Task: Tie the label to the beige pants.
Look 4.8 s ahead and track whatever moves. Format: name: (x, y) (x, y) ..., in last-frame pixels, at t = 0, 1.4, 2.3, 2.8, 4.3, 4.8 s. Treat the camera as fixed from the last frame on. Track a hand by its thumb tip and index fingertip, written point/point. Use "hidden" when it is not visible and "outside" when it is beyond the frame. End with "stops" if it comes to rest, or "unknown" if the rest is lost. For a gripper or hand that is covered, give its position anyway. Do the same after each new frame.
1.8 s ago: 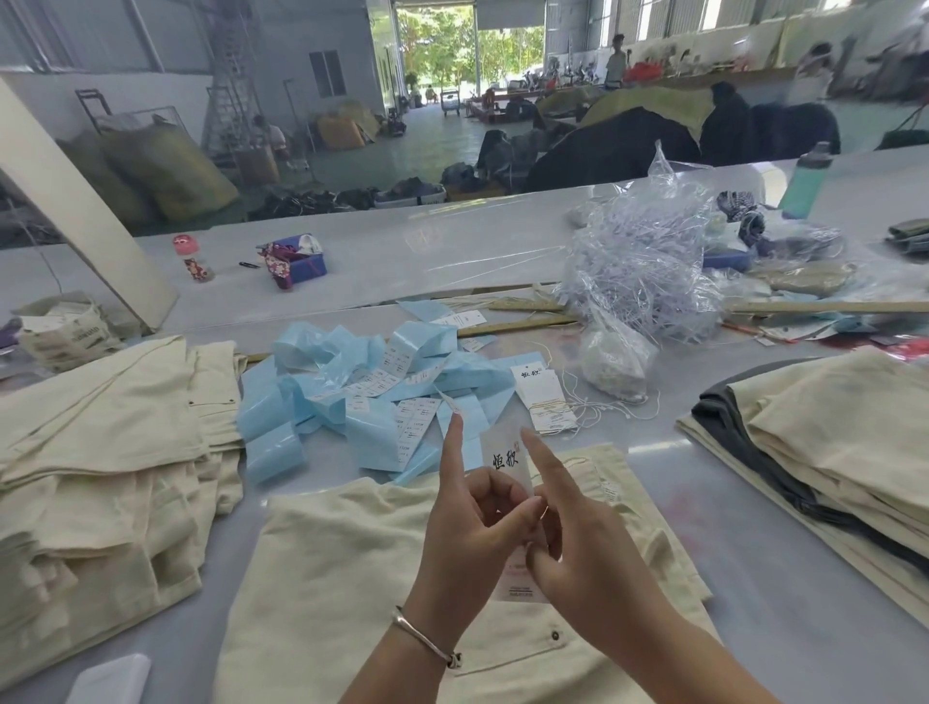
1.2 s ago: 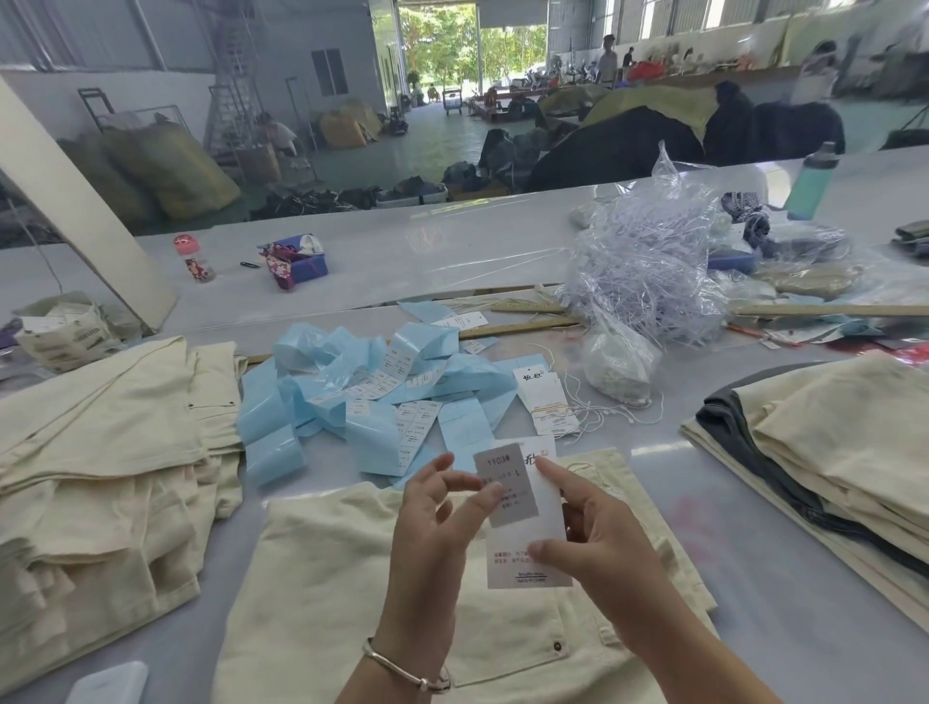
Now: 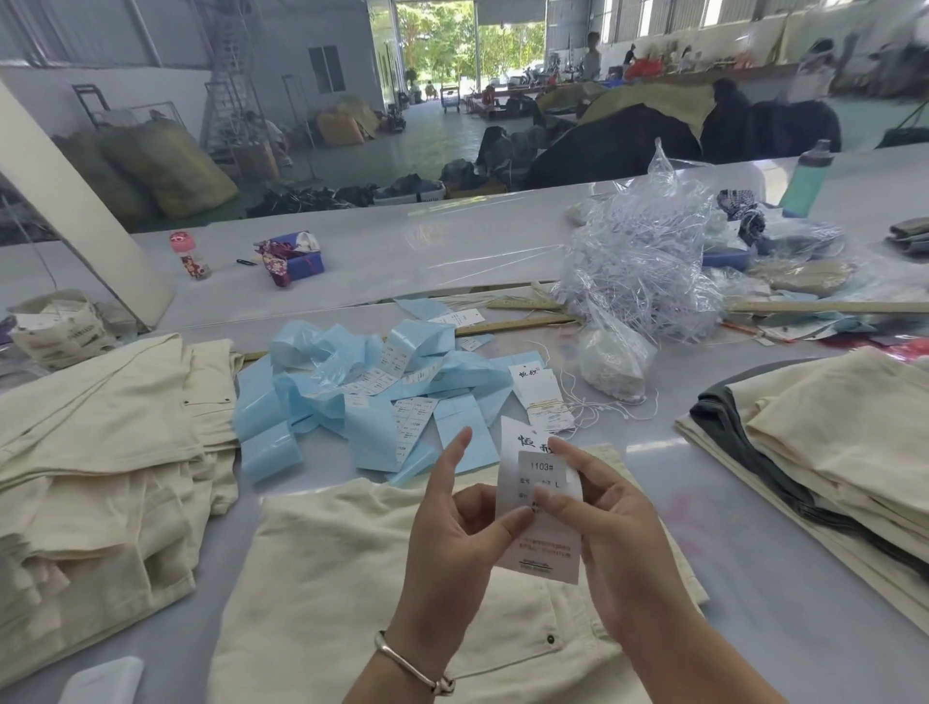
white hang tag: (539, 501) (509, 478) (515, 497) (516, 527) hidden hidden
small printed sticker: (541, 489) (508, 491) (514, 504) (519, 530) hidden hidden
white tag string: hidden (576, 425) (558, 395) (523, 451) (593, 474) (674, 502)
left hand: (537, 511)/(478, 427) (484, 466)/(491, 463) (497, 467)/(488, 464) (499, 451)/(512, 446) (588, 475)/(584, 457) (637, 626)/(618, 607)
right hand: (538, 502)/(547, 436) (568, 434)/(559, 428) (545, 388)/(545, 376) (522, 455)/(533, 460) (600, 479)/(604, 485) (677, 503)/(679, 507)

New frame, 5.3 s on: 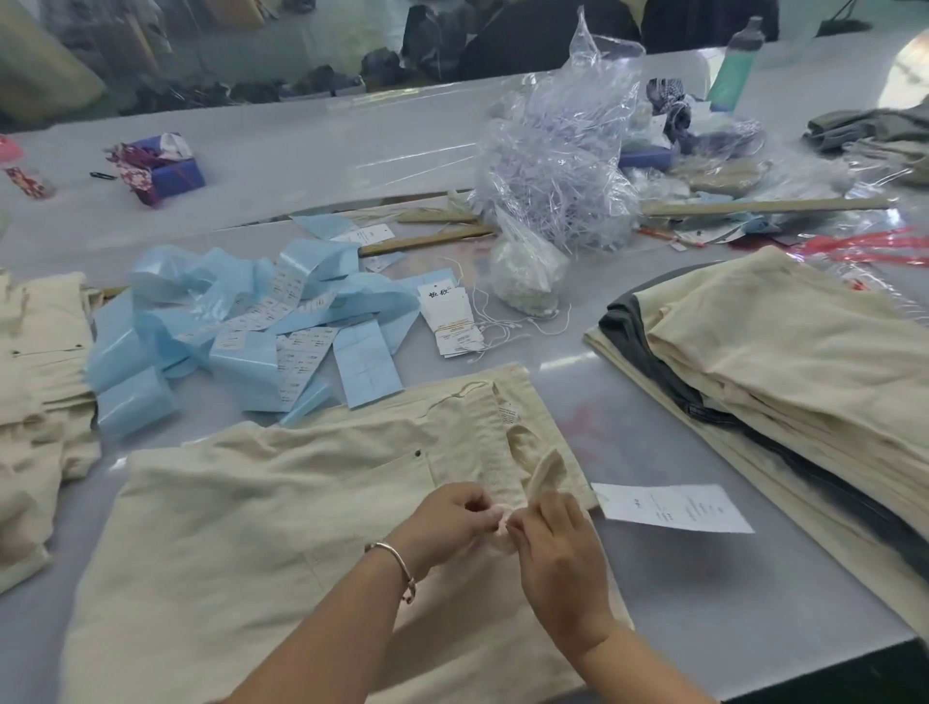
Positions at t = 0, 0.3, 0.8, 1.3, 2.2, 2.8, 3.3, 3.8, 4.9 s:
white hang tag: (671, 508) (645, 522) (641, 520) (628, 526) (598, 494) (554, 530) (554, 530) (556, 534) (542, 534)
white tag string: (508, 520) (492, 513) (492, 512) (488, 499) (537, 507) (540, 498) (540, 500) (539, 502) hidden
left hand: (498, 510)/(492, 521) (479, 529)/(485, 509) (490, 516)/(494, 516) (475, 486)/(468, 488) (535, 500)/(533, 506) (539, 491)/(536, 502) (535, 496)/(532, 506) (536, 500)/(533, 506) (324, 503)/(329, 501)
right hand: (523, 511)/(522, 529) (509, 509)/(502, 516) (500, 512)/(493, 503) (573, 526)/(579, 463) (542, 528)/(533, 528) (545, 499)/(540, 495) (544, 499)/(537, 495) (545, 500)/(540, 495) (410, 459)/(413, 428)

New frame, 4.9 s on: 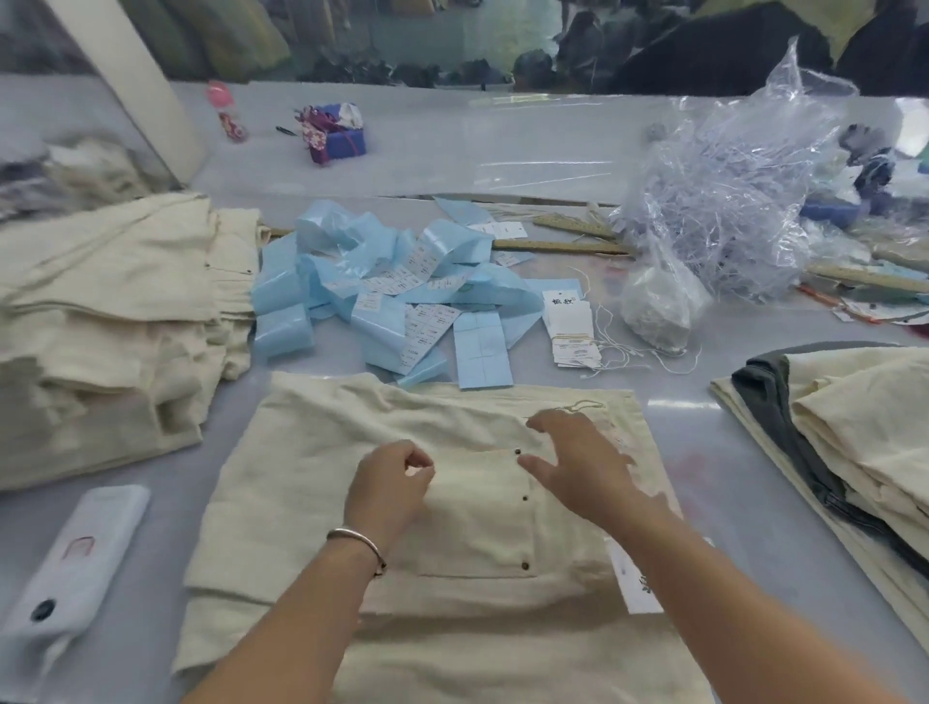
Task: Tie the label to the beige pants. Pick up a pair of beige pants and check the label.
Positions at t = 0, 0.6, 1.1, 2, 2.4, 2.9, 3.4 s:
beige pants: (443, 544) (453, 545) (573, 622) outside outside outside hidden
beige pants: (109, 261) (109, 261) (109, 261) (109, 261) (109, 261) (109, 261) (74, 263)
left hand: (430, 468)/(436, 468) (293, 538)/(240, 537) (504, 522)/(492, 510) outside outside/(928, 452) (654, 380)/(669, 381) outside
right hand: (517, 453)/(524, 425) (457, 471)/(488, 421) (632, 526)/(665, 527) outside outside (829, 395)/(850, 402) (148, 288)/(164, 302)

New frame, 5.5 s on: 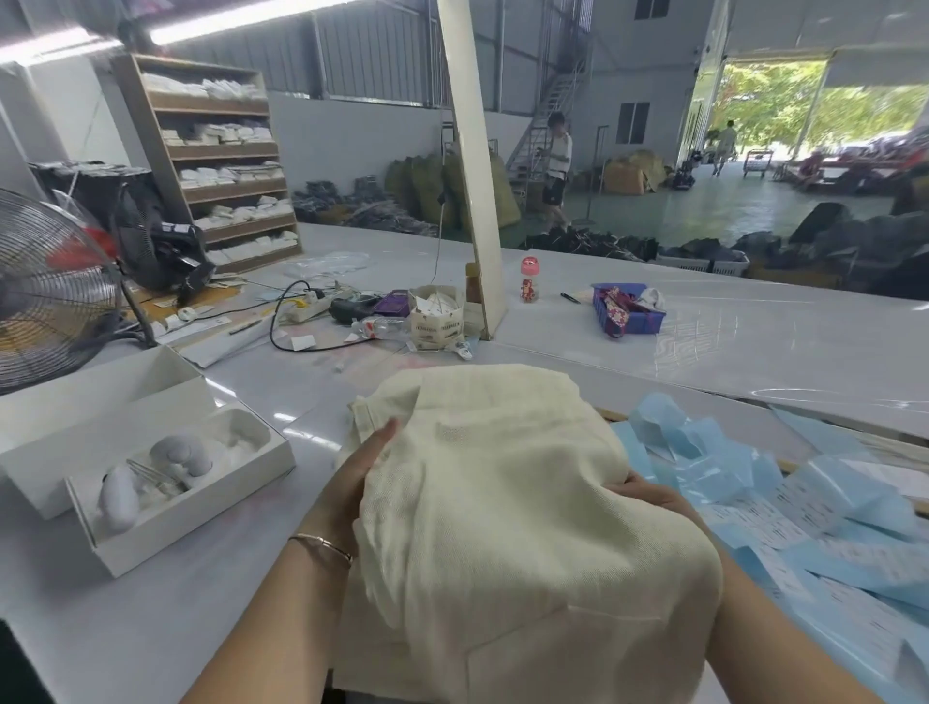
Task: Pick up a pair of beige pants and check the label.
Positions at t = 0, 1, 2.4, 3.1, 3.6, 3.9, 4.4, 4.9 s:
beige pants: (515, 530) (903, 669) hidden hidden outside outside hidden outside
left hand: (399, 419)/(432, 430) (806, 307)/(814, 242) unknown
right hand: (589, 487)/(571, 454) outside unknown

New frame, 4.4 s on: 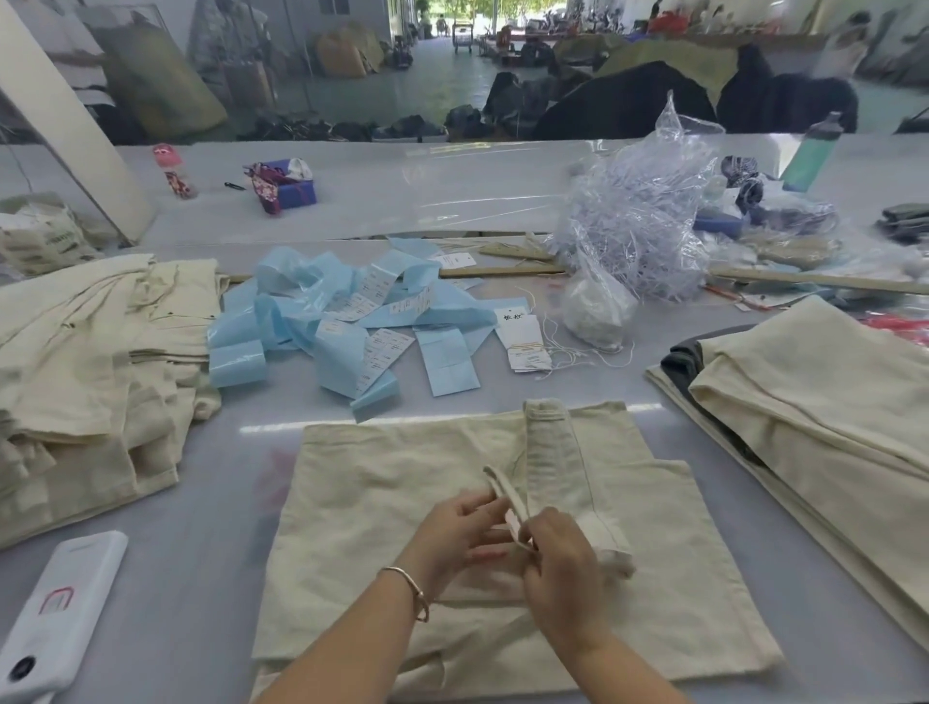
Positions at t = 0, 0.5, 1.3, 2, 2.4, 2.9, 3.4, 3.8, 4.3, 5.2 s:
beige pants: (493, 552) (489, 553) (489, 547) (469, 490) stops
blue sticker backing strip: (237, 341) (237, 341) (237, 341) (237, 341) (239, 335) (237, 336) (254, 331) (261, 368) stops
small printed sticker: hidden hidden hidden hidden hidden hidden hidden (249, 299) (253, 326) (255, 344)
left hand: (508, 502)/(516, 501) (510, 546)/(514, 526) (517, 526)/(513, 518) (208, 407)/(221, 421) (235, 356)/(214, 348) (235, 384)/(239, 373) (210, 334)/(229, 349) (246, 347)/(248, 333) (239, 385)/(253, 361) (231, 328)/(239, 323)
right hand: (534, 561)/(527, 551) (540, 570)/(533, 555) (549, 543)/(534, 543) (353, 442)/(334, 431) (303, 402)/(286, 393) (247, 341)/(258, 341) (269, 358)/(253, 341) (290, 437)/(272, 435) (261, 337)/(265, 334) (251, 331)/(246, 314)

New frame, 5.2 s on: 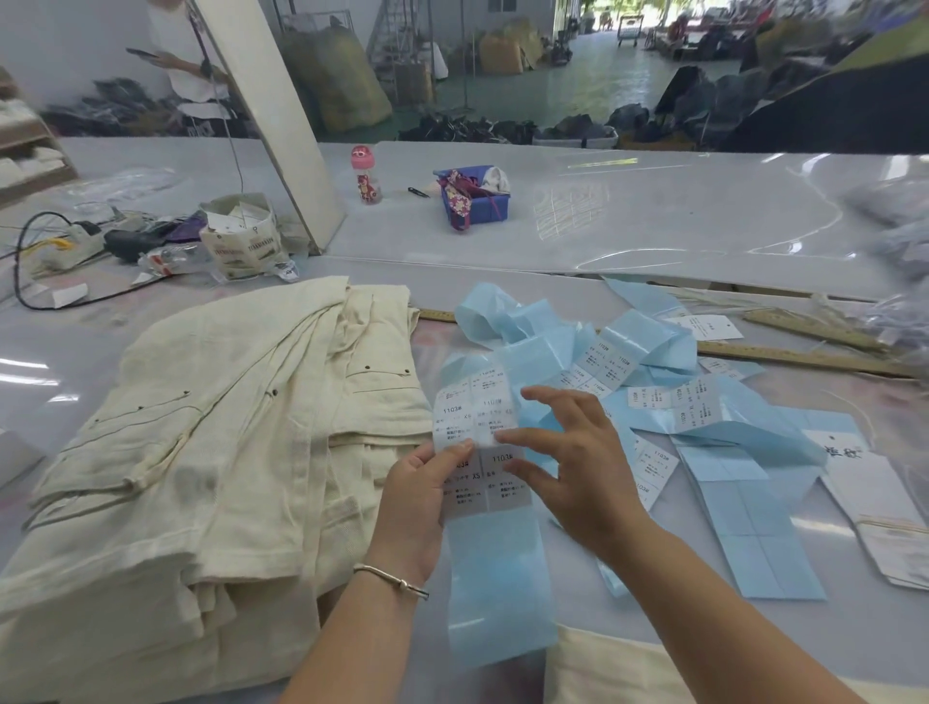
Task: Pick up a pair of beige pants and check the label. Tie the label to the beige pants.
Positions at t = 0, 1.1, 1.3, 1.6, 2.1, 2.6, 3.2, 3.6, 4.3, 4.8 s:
small printed sticker: (507, 482) (510, 491) (497, 491) (593, 529) (874, 634) outside (875, 436) (881, 374) (848, 398) (901, 328)
white hang tag: (874, 504) (874, 504) (874, 504) (874, 504) (874, 504) (874, 504) (861, 492) (911, 482) (904, 491) outside
left hand: (473, 447)/(481, 437) (478, 454)/(473, 436) (451, 437)/(448, 425) (457, 394)/(395, 350) (838, 615)/(860, 627) (927, 598)/outside (903, 503)/(882, 444) outside/(894, 381) (893, 470)/(850, 394) outside/(905, 328)
right hand: (505, 462)/(500, 433) (513, 482)/(515, 478) (503, 514)/(512, 514) (615, 516)/(615, 509) (896, 622)/(896, 606) outside (828, 472)/(867, 452) (908, 483)/(901, 474) (920, 484)/(913, 464) outside

